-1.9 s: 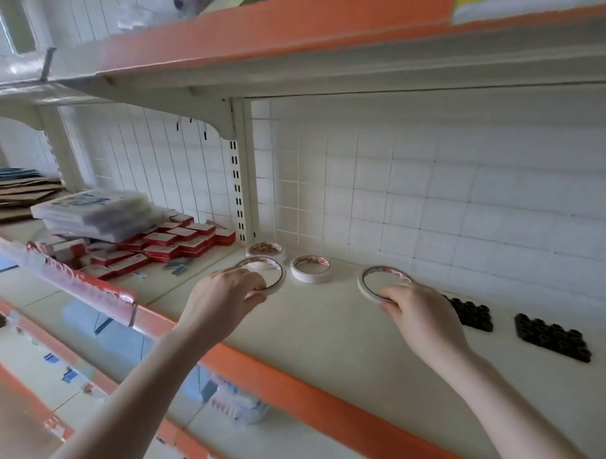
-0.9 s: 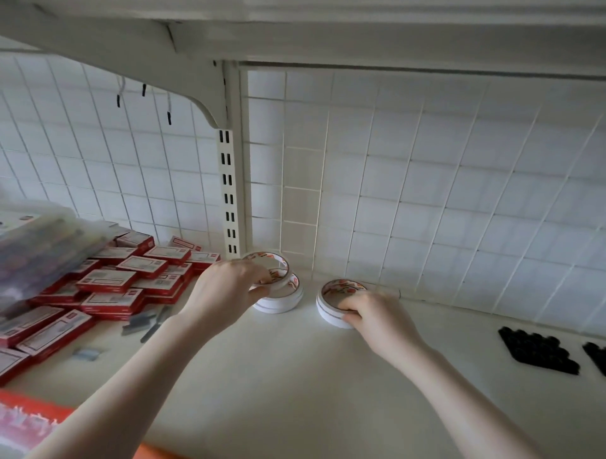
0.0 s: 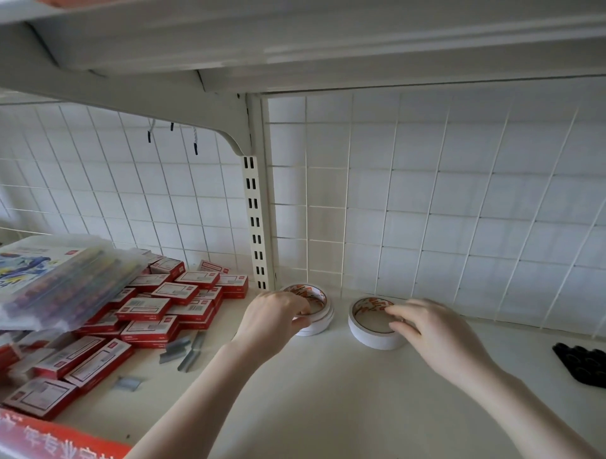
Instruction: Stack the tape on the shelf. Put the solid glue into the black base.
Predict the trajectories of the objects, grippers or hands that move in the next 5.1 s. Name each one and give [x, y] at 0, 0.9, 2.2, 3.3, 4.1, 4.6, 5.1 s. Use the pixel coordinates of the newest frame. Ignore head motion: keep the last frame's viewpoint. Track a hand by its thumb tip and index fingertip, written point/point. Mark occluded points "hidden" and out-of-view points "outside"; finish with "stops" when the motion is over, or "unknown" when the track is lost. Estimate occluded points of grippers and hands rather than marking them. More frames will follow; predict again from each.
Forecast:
left hand: [312, 309]/[311, 304] [314, 317]/[314, 317] outside outside outside outside outside
right hand: [390, 318]/[383, 308] [419, 325]/[409, 310] outside unknown

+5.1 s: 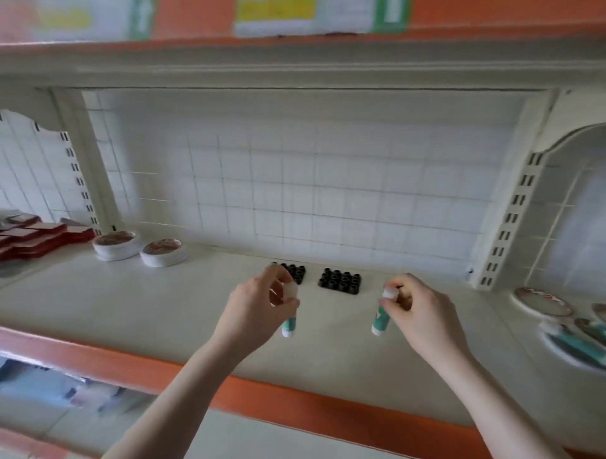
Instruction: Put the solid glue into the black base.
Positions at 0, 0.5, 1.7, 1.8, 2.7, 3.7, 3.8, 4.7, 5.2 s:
green and white glue stick: [383, 311] [311, 267] [273, 250] stops
green and white glue stick: [290, 310] [226, 280] [197, 267] [200, 263] [287, 241] [283, 249] stops
left hand: [296, 302]/[293, 288] [233, 274]/[228, 263] [201, 264]/[196, 253] [203, 260]/[199, 248] [291, 235]/[292, 227] [286, 235]/[292, 234] [288, 237]/[293, 235] [291, 249]/[293, 229] [342, 310]/[343, 280]
right hand: [385, 299]/[386, 293] [313, 257]/[314, 251] [275, 243]/[272, 239] [272, 244]/[271, 237] [353, 259]/[352, 261] [358, 265]/[357, 265] [358, 266]/[359, 266] [386, 268]/[393, 273] [496, 389]/[504, 390]

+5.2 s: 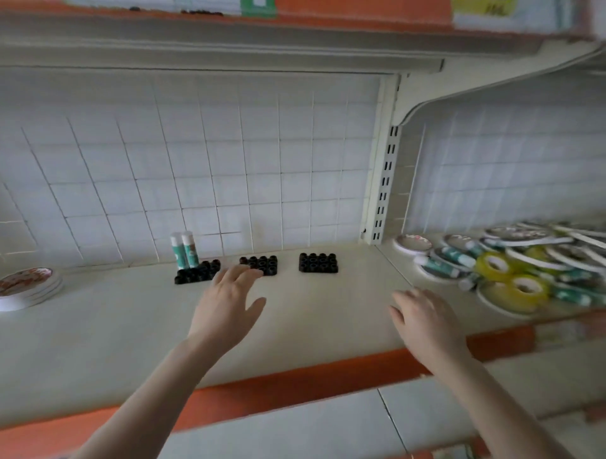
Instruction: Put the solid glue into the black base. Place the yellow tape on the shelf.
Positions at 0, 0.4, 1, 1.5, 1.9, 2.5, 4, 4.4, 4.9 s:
green and white glue stick: [437, 267] [437, 267] [437, 267] [431, 269] [439, 263] [387, 261] [190, 234] [201, 243] [201, 248]
yellow tape roll: [494, 267] [494, 267] [494, 267] [493, 267] [487, 266] [437, 278] [242, 270] stops
left hand: [264, 293]/[259, 265] [349, 289]/[340, 263] [447, 260]/[426, 246] [432, 254]/[415, 253] [436, 245]/[428, 237] [383, 252]/[383, 238] [192, 220]/[190, 211] [201, 229]/[200, 221] [200, 237]/[199, 232]
right hand: [394, 317]/[398, 316] [479, 308]/[484, 309] [509, 273]/[507, 261] [490, 275]/[482, 252] [491, 285]/[487, 256] [443, 296]/[432, 271] [228, 270]/[228, 254] [227, 269]/[228, 251] [230, 266]/[231, 248]

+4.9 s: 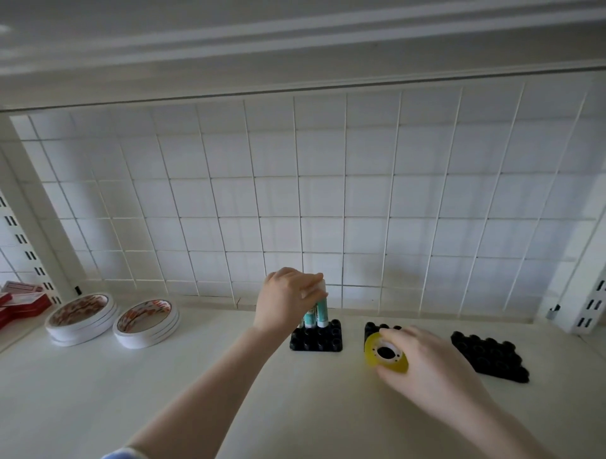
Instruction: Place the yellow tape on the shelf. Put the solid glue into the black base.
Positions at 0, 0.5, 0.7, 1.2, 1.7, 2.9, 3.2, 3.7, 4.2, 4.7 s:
yellow tape roll: [386, 353] [384, 348] [372, 347] [274, 344] [250, 332] stops
left hand: [322, 293]/[320, 283] [323, 293]/[317, 279] [295, 279]/[292, 270] [164, 352]/[162, 340] [152, 361]/[158, 347] [319, 412]/[302, 370] outside/[429, 418] outside outside outside
right hand: [368, 350]/[366, 319] [366, 350]/[364, 317] [354, 352]/[353, 321] [258, 347]/[262, 324] [234, 330]/[245, 313] outside/[527, 430] outside outside outside outside

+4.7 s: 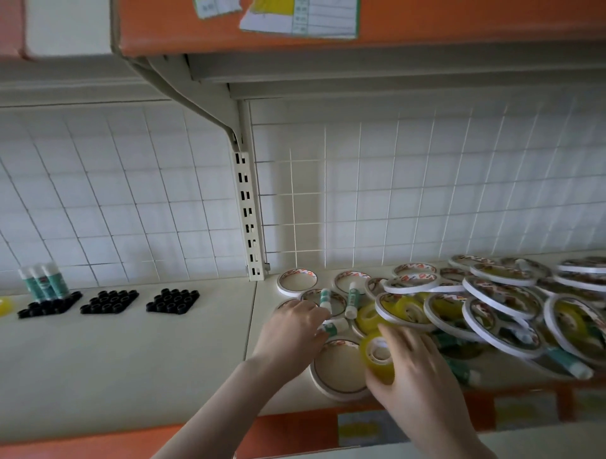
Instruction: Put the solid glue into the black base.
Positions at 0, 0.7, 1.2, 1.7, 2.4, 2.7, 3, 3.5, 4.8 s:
green and white glue stick: [333, 327] [340, 326] [260, 322] [46, 363] outside [6, 270] [47, 265] [66, 275] [68, 280]
yellow tape roll: [381, 353] [405, 364] [345, 342] [174, 356] [53, 325] [69, 303] [66, 302] [73, 305] [77, 304]
left hand: [328, 322]/[328, 312] [335, 328]/[338, 331] [268, 309]/[272, 295] [46, 355]/[36, 341] outside outside [44, 254]/[42, 245] [61, 264]/[65, 254] [64, 275]/[73, 254]
right hand: [366, 388]/[381, 340] [384, 387]/[399, 348] [329, 369]/[343, 328] [158, 386]/[174, 340] [35, 329]/[59, 295] [52, 305]/[71, 279] [48, 302]/[70, 273] [55, 306]/[77, 276] [58, 306]/[82, 276]

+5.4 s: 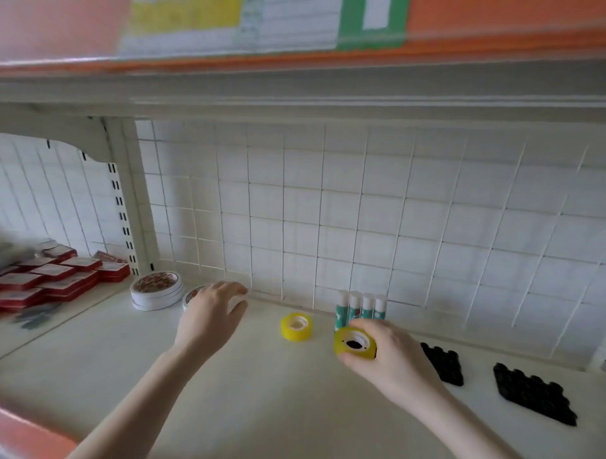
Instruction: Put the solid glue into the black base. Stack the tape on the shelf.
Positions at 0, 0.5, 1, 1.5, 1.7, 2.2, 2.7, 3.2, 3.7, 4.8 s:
yellow tape roll: [355, 344] [298, 319] [295, 319] [295, 319] [295, 320] [294, 320] [296, 321] [296, 321] [296, 321] hidden
left hand: [244, 301]/[246, 291] [203, 329]/[211, 320] [211, 329]/[218, 320] [212, 331]/[221, 323] [212, 332]/[221, 323] [212, 334]/[221, 324] [221, 335]/[225, 321] [325, 383]/[323, 360] outside/[498, 455] outside
right hand: [337, 346]/[342, 313] [285, 322]/[294, 299] [284, 321]/[292, 297] [283, 327]/[291, 299] [281, 330]/[292, 306] [276, 329]/[292, 301] [304, 330]/[313, 298] [484, 425]/[476, 386] outside outside

